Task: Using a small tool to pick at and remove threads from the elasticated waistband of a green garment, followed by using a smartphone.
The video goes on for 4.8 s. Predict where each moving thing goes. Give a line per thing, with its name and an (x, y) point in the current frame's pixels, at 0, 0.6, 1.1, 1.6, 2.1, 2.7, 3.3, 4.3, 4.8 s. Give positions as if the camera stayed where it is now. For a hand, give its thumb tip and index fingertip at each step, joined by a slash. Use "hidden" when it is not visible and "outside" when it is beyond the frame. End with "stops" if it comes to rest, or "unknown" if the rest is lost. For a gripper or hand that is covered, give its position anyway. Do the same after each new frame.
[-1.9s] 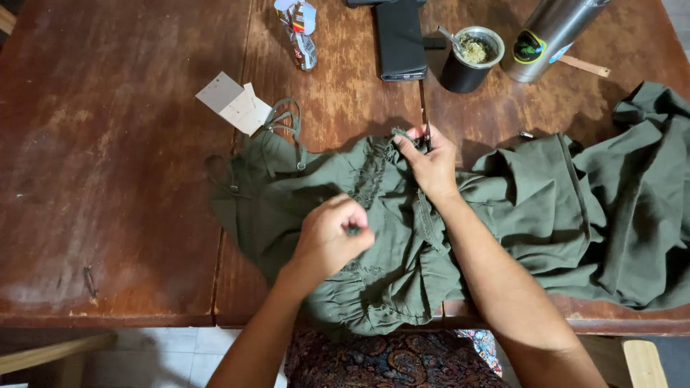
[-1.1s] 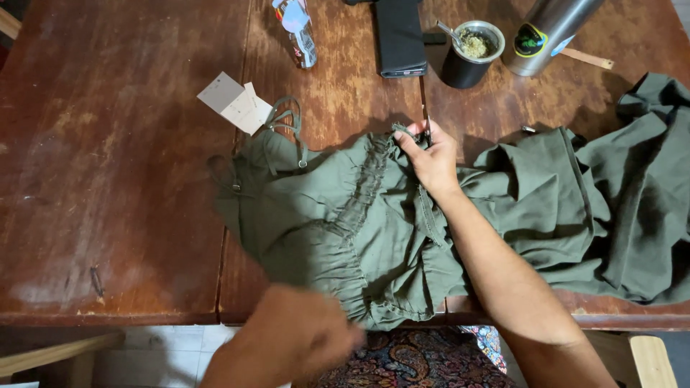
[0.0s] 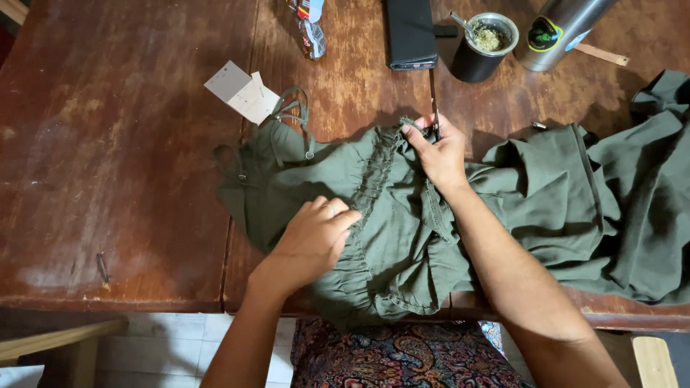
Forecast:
olive green garment: (453, 221) (452, 218) (452, 198) stops
small black thread snips: (434, 126) (438, 124) (380, 192) (367, 152) (368, 153) (366, 158) stops
clump of green threads: hidden hidden hidden hidden hidden hidden (344, 282) (354, 229) (323, 284)
left hand: (346, 233)/(354, 223) (330, 211)/(334, 218) (305, 193)/(311, 192) (318, 352)/(273, 353) outside (359, 225)/(351, 227) (360, 295)/(358, 301) (357, 232)/(350, 226) (348, 291)/(344, 296)
right hand: (402, 127)/(412, 127) (408, 123)/(418, 122) (357, 202)/(354, 200) (353, 161)/(369, 170) (352, 167)/(361, 168) (344, 176)/(351, 166) (351, 170)/(354, 169) (347, 174)/(355, 167) (352, 171)/(358, 173)

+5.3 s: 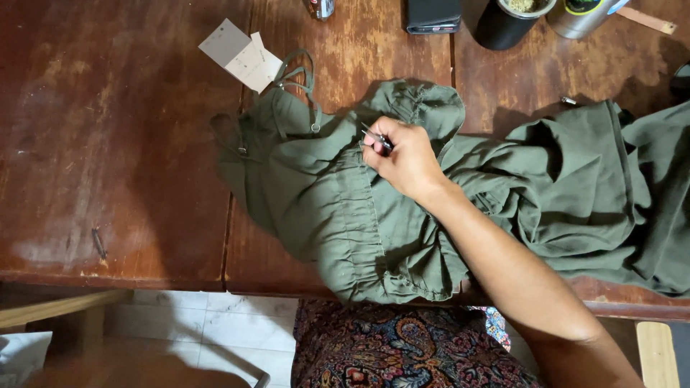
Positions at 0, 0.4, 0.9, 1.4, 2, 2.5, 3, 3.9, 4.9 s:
olive green garment: (474, 181) (477, 181) (466, 184) (461, 188) (450, 186) (454, 184) (459, 190) (457, 187) (454, 188)
small black thread snips: (379, 139) (403, 166) (425, 208) (388, 224) (487, 191) (446, 211) (432, 262) (463, 221) (442, 234)
clump of green threads: (352, 245) (361, 227) (354, 217) (344, 215) (337, 220) (358, 237) (345, 229) (367, 251) (371, 260)
left hand: outside (383, 229)/(379, 226) (384, 212)/(388, 201) (358, 212)/(367, 201) (357, 219)/(376, 217) (400, 237)/(408, 242) (365, 229)/(372, 226) (389, 257)/(404, 241) (396, 270)/(403, 271)
right hand: (361, 150)/(368, 145) (378, 181)/(380, 173) (387, 236)/(393, 223) (380, 247)/(383, 251) (454, 205)/(465, 220) (411, 248)/(414, 227) (409, 300)/(409, 286) (422, 224)/(418, 228) (400, 247)/(399, 249)

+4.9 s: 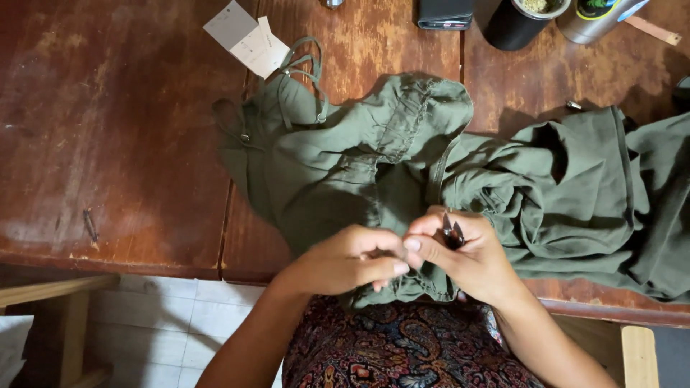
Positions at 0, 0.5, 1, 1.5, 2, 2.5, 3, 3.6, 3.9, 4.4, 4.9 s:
olive green garment: (466, 185) (467, 187) (470, 188) (467, 187) (469, 188) (471, 187) (471, 188) (473, 188) (471, 188) (468, 188) (480, 208)
small black thread snips: (452, 232) (428, 259) (425, 263) (435, 258) (428, 266) (410, 275) (406, 275) (405, 273) (412, 270) (424, 264) (437, 257)
clump of green threads: (377, 255) (367, 221) (353, 211) (379, 261) (381, 253) (385, 250) (385, 250) (385, 249) (375, 241) (340, 227) (328, 232)
left hand: (403, 265)/(409, 267) (377, 223)/(388, 225) (351, 207)/(360, 204) (400, 280)/(402, 271) (403, 263)/(403, 268) (411, 257)/(404, 266) (410, 259)/(406, 263) (409, 256)/(403, 263) (405, 245)/(401, 253) (373, 231)/(371, 237) (324, 198)/(334, 216)
right hand: (408, 243)/(407, 245) (397, 297)/(403, 280) (398, 300)/(397, 280) (404, 272)/(400, 271) (441, 265)/(427, 295) (420, 274)/(426, 299) (414, 276)/(431, 295) (415, 275)/(413, 289) (410, 280)/(432, 298) (413, 299)/(434, 307) (402, 289)/(405, 258)

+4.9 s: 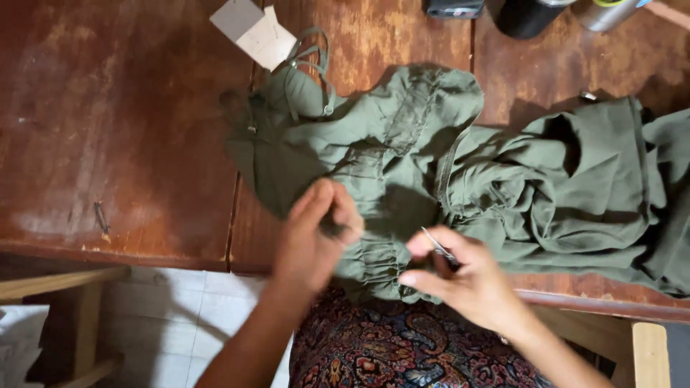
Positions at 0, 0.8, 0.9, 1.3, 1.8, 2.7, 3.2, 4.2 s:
small black thread snips: (442, 250) (446, 227) (447, 221) (499, 167) (641, 41) (421, 141) outside (568, 40)
clump of green threads: (332, 224) (420, 187) (421, 189) (453, 195) (548, 67) (393, 171) outside (426, 19)
left hand: (328, 190)/(338, 208) (357, 205)/(408, 181) (364, 206)/(414, 182) (388, 241)/(418, 220) (356, 239)/(354, 223) (352, 192)/(355, 168) (322, 192)/(326, 182) (333, 192)/(331, 185)
right hand: (407, 282)/(410, 251) (402, 236)/(413, 198) (405, 224)/(415, 197) (458, 180)/(454, 181) (577, 46)/(567, 50) (395, 172)/(393, 167) outside (521, 73)/(518, 71)

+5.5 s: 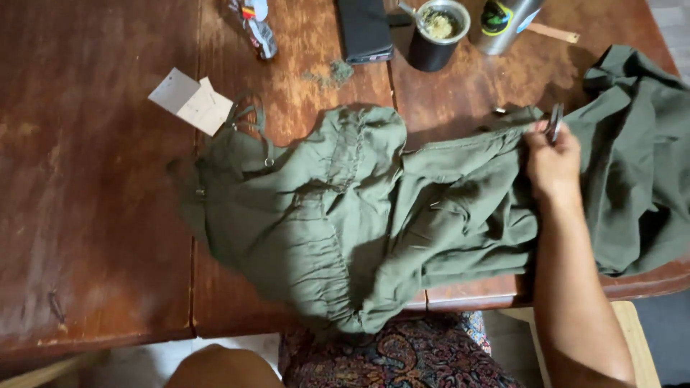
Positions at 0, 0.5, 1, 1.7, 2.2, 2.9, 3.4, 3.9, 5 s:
olive green garment: (431, 205) (435, 204) (430, 202) (424, 222) (423, 214) (425, 201) stops
small black thread snips: (554, 124) (560, 129) (511, 137) (528, 231) (478, 256) (455, 230) (457, 227) (401, 256) (399, 255)
right hand: (531, 129)/(534, 130) (528, 137)/(534, 126) (484, 151)/(486, 142) (499, 244)/(499, 230) (439, 277)/(440, 246) (431, 237)/(434, 230) (449, 239)/(437, 227) (402, 240)/(391, 261) (395, 240)/(390, 262)

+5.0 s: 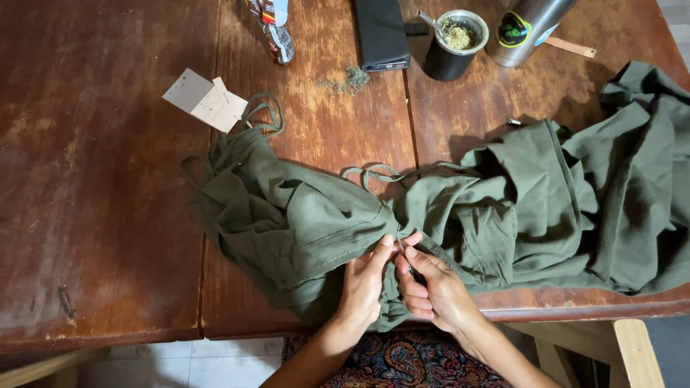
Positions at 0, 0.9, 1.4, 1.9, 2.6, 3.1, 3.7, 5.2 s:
small black thread snips: (412, 265) (413, 266) (414, 269) (413, 269) (413, 270) (412, 272) (410, 272) (434, 264)
left hand: (393, 237)/(415, 237) (393, 239)/(417, 238) (386, 237)/(417, 240) (386, 239)/(417, 239) (386, 240)/(417, 239) (379, 244)/(415, 239) (378, 245)/(414, 240) (365, 246)/(409, 243)
right hand: (408, 249)/(402, 271) (408, 247)/(404, 274) (408, 250)/(405, 280) (408, 250)/(403, 277) (406, 250)/(403, 278) (407, 252)/(406, 283) (403, 249)/(400, 276) (433, 256)/(421, 271)

